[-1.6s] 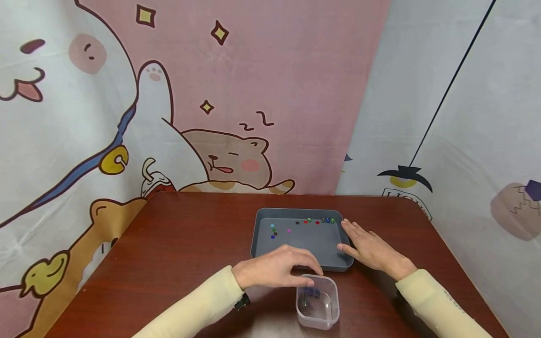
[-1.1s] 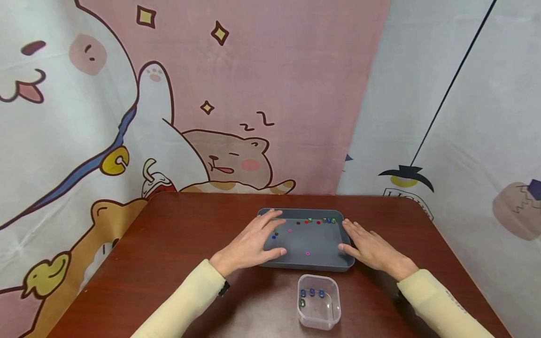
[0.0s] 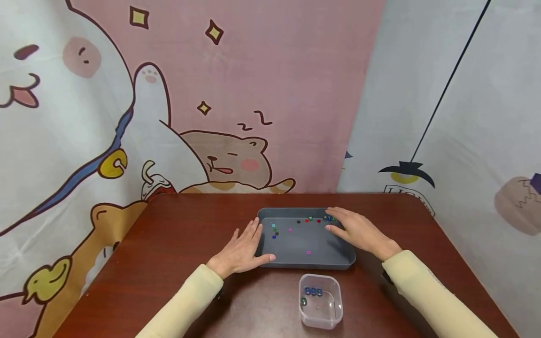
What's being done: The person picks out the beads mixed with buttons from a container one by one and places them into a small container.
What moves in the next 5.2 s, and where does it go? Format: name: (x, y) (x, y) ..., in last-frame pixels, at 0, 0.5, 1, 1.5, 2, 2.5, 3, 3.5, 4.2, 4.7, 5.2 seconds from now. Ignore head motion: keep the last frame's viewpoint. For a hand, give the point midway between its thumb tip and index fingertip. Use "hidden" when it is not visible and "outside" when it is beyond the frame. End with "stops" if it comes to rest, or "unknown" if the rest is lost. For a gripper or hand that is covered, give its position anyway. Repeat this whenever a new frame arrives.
green glass bead: (310, 218) (310, 218) (310, 218) (310, 220) (310, 222) (310, 223) (311, 225) (312, 225) (321, 222) (327, 224) (326, 242)
right hand: (333, 221) (320, 219) (316, 221) (314, 221) (316, 223) (316, 227) (316, 228) (318, 227) (328, 223) (334, 226) (334, 245)

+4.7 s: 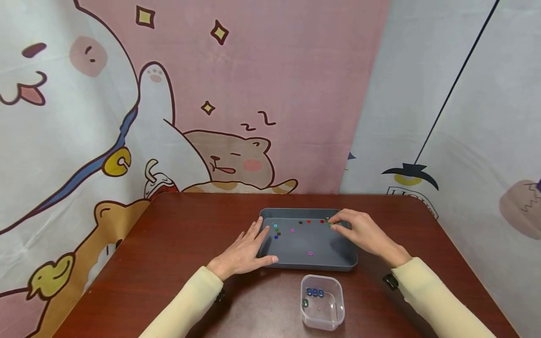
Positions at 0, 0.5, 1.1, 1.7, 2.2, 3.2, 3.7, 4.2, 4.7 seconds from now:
small clear plastic container: (322, 302) (322, 302) (322, 302) (322, 302) (322, 302) (322, 302) (322, 302) (321, 301) (313, 294)
green glass bead: (330, 224) (329, 243) (327, 266) (324, 286) stops
left hand: (278, 243) (281, 243) (282, 244) (284, 247) (292, 255) (319, 297) (319, 298) (319, 297) (312, 290)
right hand: (336, 228) (336, 246) (333, 269) (331, 291) (331, 278) (336, 223) (331, 221) stops

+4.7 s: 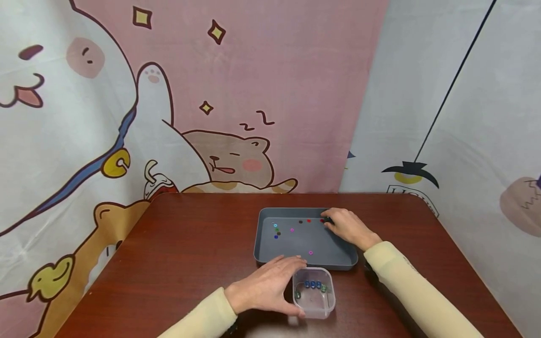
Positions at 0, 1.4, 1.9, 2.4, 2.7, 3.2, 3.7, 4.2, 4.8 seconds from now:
dark green glass bead: hidden hidden hidden hidden (323, 226) (324, 229) (324, 238) (322, 254) (321, 270)
right hand: (329, 221) (327, 229) (326, 230) (327, 229) (329, 227) (331, 232) (331, 242) (330, 256) (327, 272)

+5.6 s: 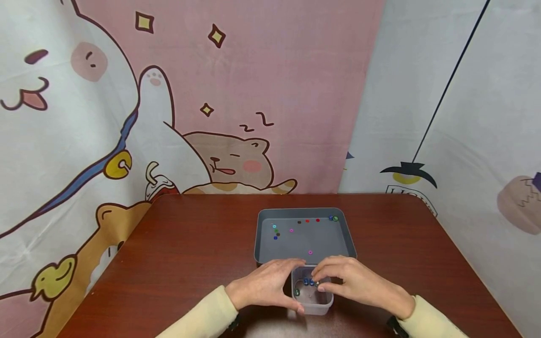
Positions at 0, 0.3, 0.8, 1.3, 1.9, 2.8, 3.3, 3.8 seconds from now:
right hand: (322, 287) (323, 283) (339, 234) (339, 219) (337, 218) (336, 219) (335, 221) (335, 224)

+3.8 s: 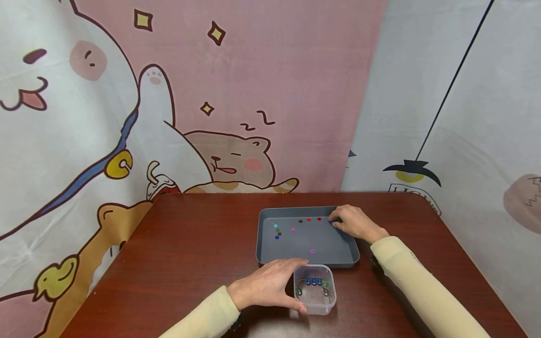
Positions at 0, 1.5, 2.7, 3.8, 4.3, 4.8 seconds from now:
blue glass bead: (333, 219) (334, 217) (330, 247) (319, 278) (312, 286) (312, 286)
right hand: (337, 223) (339, 220) (337, 251) (326, 280) (328, 269) (345, 227)

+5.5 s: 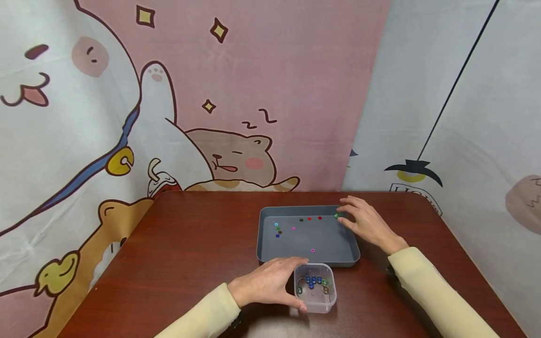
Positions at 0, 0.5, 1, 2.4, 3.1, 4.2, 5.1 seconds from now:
green glass bead: (336, 216) (336, 216) (336, 216) (337, 218) (336, 214) (328, 228) (324, 253)
right hand: (345, 217) (344, 218) (343, 218) (343, 222) (342, 217) (335, 233) (330, 257)

